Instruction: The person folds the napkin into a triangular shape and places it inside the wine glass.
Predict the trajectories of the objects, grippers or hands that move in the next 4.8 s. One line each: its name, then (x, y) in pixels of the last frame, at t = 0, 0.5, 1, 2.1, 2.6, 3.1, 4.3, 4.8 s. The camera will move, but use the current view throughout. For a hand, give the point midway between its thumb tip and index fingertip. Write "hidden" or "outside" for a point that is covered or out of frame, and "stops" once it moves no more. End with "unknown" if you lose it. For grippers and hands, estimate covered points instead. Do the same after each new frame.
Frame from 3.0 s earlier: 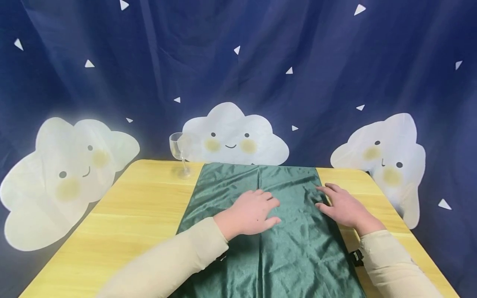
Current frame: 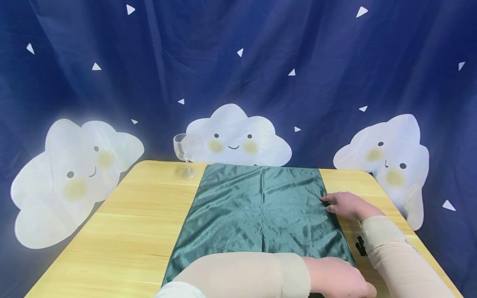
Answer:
dark green satin napkin: hidden (263, 226) (263, 226) (261, 224) (261, 223) (260, 223) (258, 224) (254, 220)

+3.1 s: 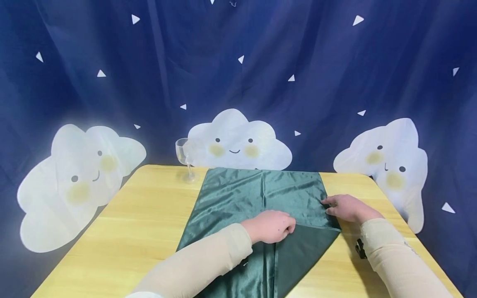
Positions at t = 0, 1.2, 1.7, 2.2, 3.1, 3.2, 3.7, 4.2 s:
dark green satin napkin: (261, 226) (259, 227) (255, 223) (252, 222) (248, 218) (247, 218) (243, 216) (237, 213)
left hand: (288, 233) (261, 209) (252, 204) (243, 202) (231, 201) (230, 201) (224, 200) (217, 195)
right hand: (324, 208) (328, 209) (327, 208) (321, 204) (315, 195) (315, 194) (312, 189) (310, 185)

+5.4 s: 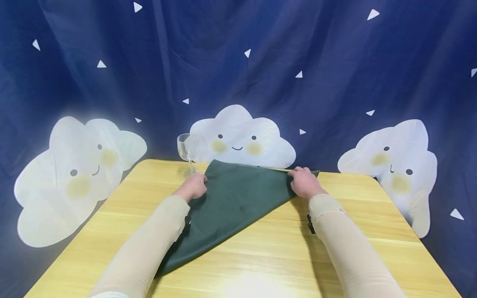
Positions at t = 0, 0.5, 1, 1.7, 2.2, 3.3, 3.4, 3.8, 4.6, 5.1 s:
dark green satin napkin: (233, 206) (233, 205) (233, 205) (234, 205) (238, 205) (252, 213) (255, 214) (262, 219) (268, 228) (266, 228)
left hand: (202, 185) (200, 188) (204, 193) (202, 194) (206, 198) (226, 193) (229, 193) (235, 196) (238, 195) (233, 193)
right hand: (291, 178) (289, 178) (289, 182) (286, 183) (288, 182) (291, 191) (293, 192) (301, 198) (299, 203) (297, 199)

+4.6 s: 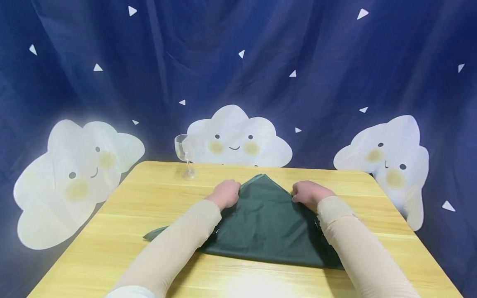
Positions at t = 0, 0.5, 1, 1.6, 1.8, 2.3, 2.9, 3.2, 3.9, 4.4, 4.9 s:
dark green satin napkin: (265, 226) (264, 226) (263, 223) (263, 223) (263, 224) (263, 226) (261, 238) stops
left hand: (235, 194) (231, 192) (228, 192) (226, 196) (227, 198) (228, 201) (222, 207) (226, 202) (252, 187) stops
right hand: (295, 200) (294, 197) (293, 192) (294, 195) (294, 196) (295, 196) (294, 207) (290, 200) (262, 183) stops

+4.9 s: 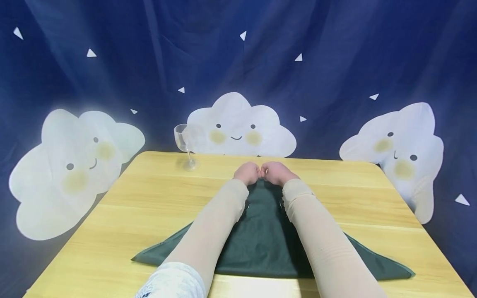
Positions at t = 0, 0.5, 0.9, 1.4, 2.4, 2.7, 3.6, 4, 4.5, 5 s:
left hand: (256, 177) (254, 178) (254, 178) (255, 181) (254, 184) (253, 186) (253, 185) (252, 187) (253, 188) (250, 186)
right hand: (264, 177) (264, 179) (265, 180) (266, 183) (269, 186) (270, 188) (271, 186) (271, 189) (267, 188) (272, 189)

